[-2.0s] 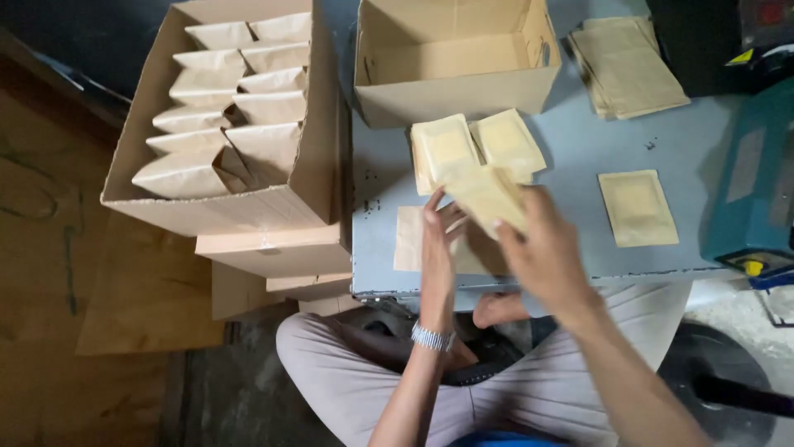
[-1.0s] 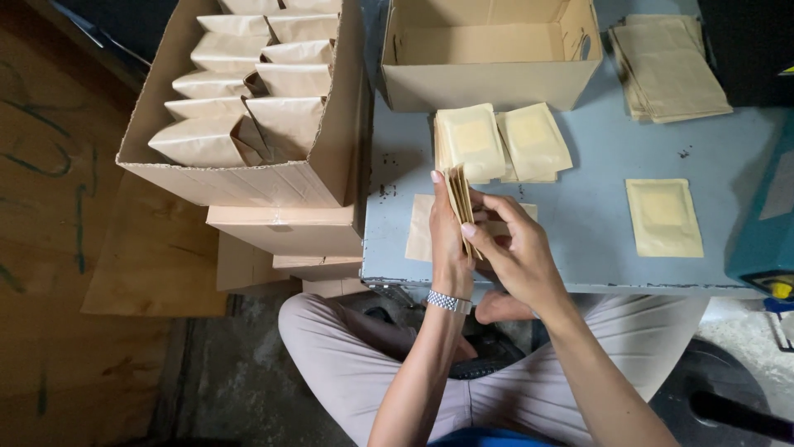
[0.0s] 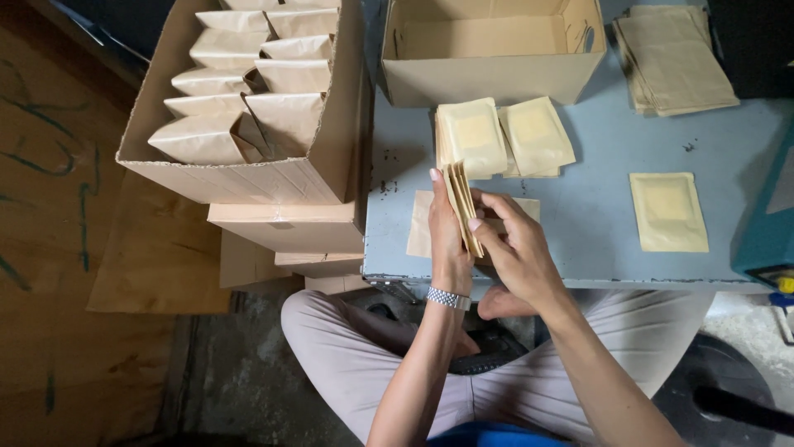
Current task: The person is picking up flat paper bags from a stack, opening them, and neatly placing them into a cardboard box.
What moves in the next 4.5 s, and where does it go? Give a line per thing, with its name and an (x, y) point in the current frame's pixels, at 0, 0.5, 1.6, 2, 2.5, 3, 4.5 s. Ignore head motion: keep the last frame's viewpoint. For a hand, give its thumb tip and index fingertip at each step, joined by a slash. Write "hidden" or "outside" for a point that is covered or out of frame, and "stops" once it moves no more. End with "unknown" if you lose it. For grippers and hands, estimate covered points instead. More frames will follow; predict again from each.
stack of yellowish sachets: (463, 209) (466, 212) (495, 220) (504, 213) (621, 216) stops
brown paper bag: (474, 227) (474, 227) (474, 227) (474, 227) (474, 233) (496, 209) (484, 186)
left hand: (429, 164)/(469, 187) (430, 169)/(466, 195) (465, 172)/(498, 185) (481, 189)/(496, 187) (514, 285)/(518, 228) (456, 200)/(441, 183) (426, 206)/(414, 200)
right hand: (470, 219)/(466, 194) (598, 187)/(619, 169) (499, 218)/(500, 196) (494, 234)/(507, 214) (635, 220)/(666, 198) (535, 218)/(546, 177) (532, 204)/(540, 203)

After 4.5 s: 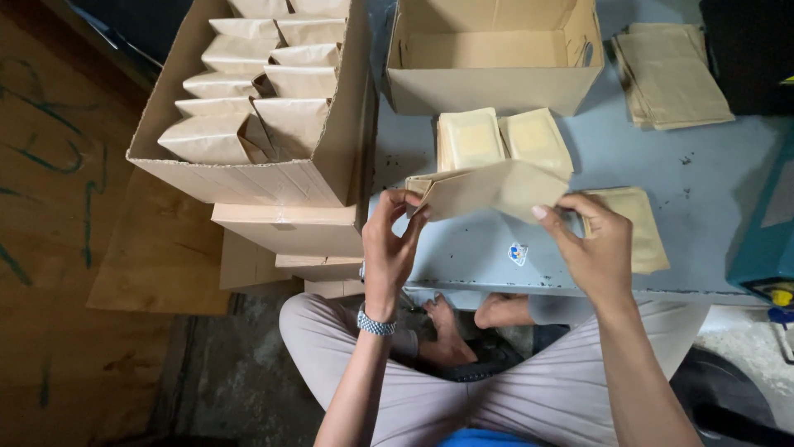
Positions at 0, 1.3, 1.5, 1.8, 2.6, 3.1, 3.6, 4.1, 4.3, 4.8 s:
brown paper bag: (489, 191) (489, 208) (477, 214) (464, 208) (483, 223) (488, 186) (503, 188) (504, 182) (512, 177) (471, 229)
left hand: (433, 209)/(421, 202) (466, 203)/(455, 182) (448, 201)/(457, 195) (452, 199)/(470, 183) (454, 206)/(468, 199) (419, 195)/(431, 176) (435, 208)/(388, 176) (401, 189)/(383, 179) (422, 197)/(416, 207) (402, 159)/(409, 166)
right hand: (535, 210)/(544, 210) (487, 266)/(485, 262) (483, 258)/(480, 245) (508, 284)/(490, 253) (512, 274)/(489, 235) (499, 238)/(486, 252) (555, 220)/(529, 205) (555, 220)/(523, 224) (513, 226)/(489, 238) (494, 288)/(499, 326)

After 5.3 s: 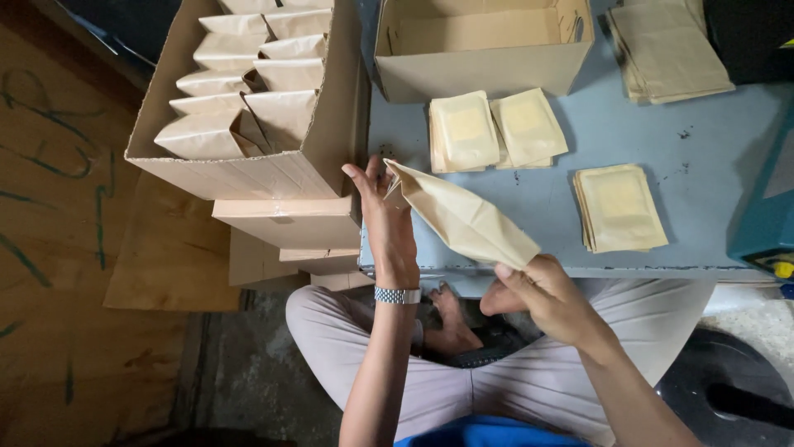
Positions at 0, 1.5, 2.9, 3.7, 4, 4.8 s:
stack of yellowish sachets: (619, 209) (605, 201) (514, 229) hidden hidden hidden
brown paper bag: (462, 216) (424, 193) (435, 199) (471, 211) (455, 221) (491, 190)
left hand: (341, 164)/(372, 160) (399, 180)/(412, 169) (412, 176)/(428, 176) (446, 186)/(479, 184) (394, 187)/(425, 188) (423, 215)/(446, 207)
right hand: (508, 268)/(481, 289) (591, 217)/(651, 192) (495, 234)/(506, 205) (522, 248)/(521, 253) (528, 237)/(521, 251) (539, 209)/(531, 202)

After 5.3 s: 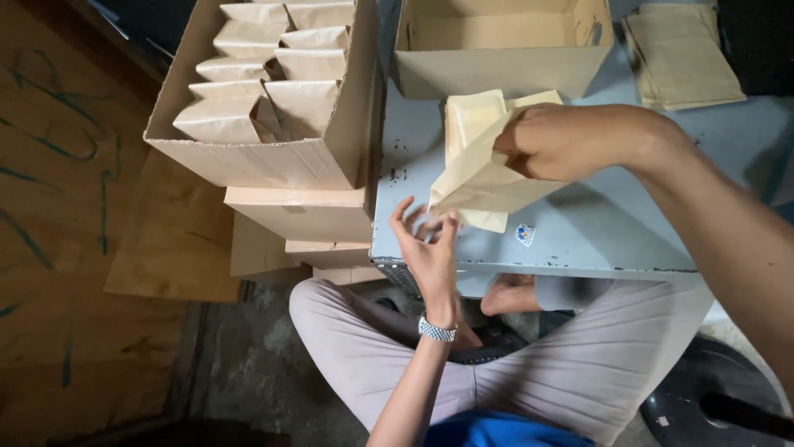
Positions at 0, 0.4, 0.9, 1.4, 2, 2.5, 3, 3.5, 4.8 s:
brown paper bag: (494, 171) (513, 173) (490, 183) (461, 183) (469, 153) (477, 156) (469, 165) (469, 165) (461, 165)
left hand: (457, 218)/(413, 196) (478, 238)/(437, 193) (486, 205)/(450, 158) (439, 171)/(435, 165) (409, 124)/(404, 123) (434, 178)/(433, 103) (447, 176)/(436, 178) (434, 188)/(414, 162) (404, 136)/(417, 124)
right hand: (526, 169)/(522, 167) (562, 128)/(533, 147) (529, 155)/(501, 160) (490, 159)/(489, 163) (544, 115)/(527, 112) (549, 138)/(508, 118) (492, 178)/(508, 160) (531, 117)/(522, 84) (523, 122)/(513, 116)

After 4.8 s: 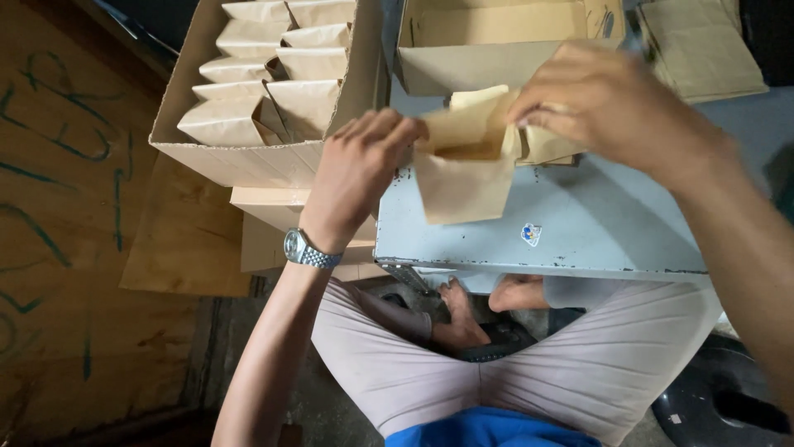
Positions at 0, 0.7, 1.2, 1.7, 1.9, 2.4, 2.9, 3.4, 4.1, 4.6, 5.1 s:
brown paper bag: (465, 168) (478, 156) (475, 171) (476, 180) (480, 190) (480, 192) (475, 172) (479, 184) (485, 197) stops
left hand: (407, 138)/(420, 126) (416, 177)/(413, 142) (448, 193)/(440, 197) (455, 140)/(488, 108) (501, 144)/(502, 151) (515, 161)/(514, 164) (445, 141)/(426, 87) (448, 183)/(413, 144) (458, 192)/(443, 162) (453, 191)/(454, 176) (454, 198)/(448, 192)
right hand: (530, 122)/(519, 116) (541, 150)/(536, 114) (511, 176)/(513, 170) (502, 192)/(511, 171) (511, 191)/(518, 177) (510, 190)/(521, 186) (506, 198)/(520, 186) (511, 171)/(536, 153) (494, 184)/(501, 164) (500, 188)/(499, 177) (540, 189)/(513, 203)

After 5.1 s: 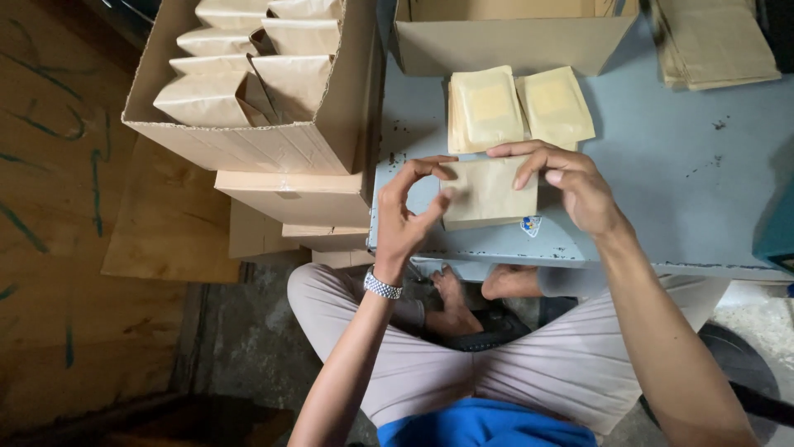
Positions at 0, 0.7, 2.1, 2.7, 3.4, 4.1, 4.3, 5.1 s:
brown paper bag: (489, 191) (504, 185) (254, 105) (260, 115) (281, 110) (287, 119) (298, 122) (252, 122)
left hand: (455, 186)/(449, 180) (454, 195)/(444, 169) (203, 104)/(208, 93) (225, 123)/(243, 104) (231, 111)/(235, 99) (266, 122)/(275, 138) (280, 131)/(288, 136) (223, 125)/(247, 127)
right hand: (545, 178)/(515, 192) (504, 199)/(513, 168) (274, 90)/(279, 72) (296, 112)/(281, 100) (304, 113)/(297, 91) (310, 73)/(288, 59) (310, 85)/(288, 73) (275, 126)/(280, 119)

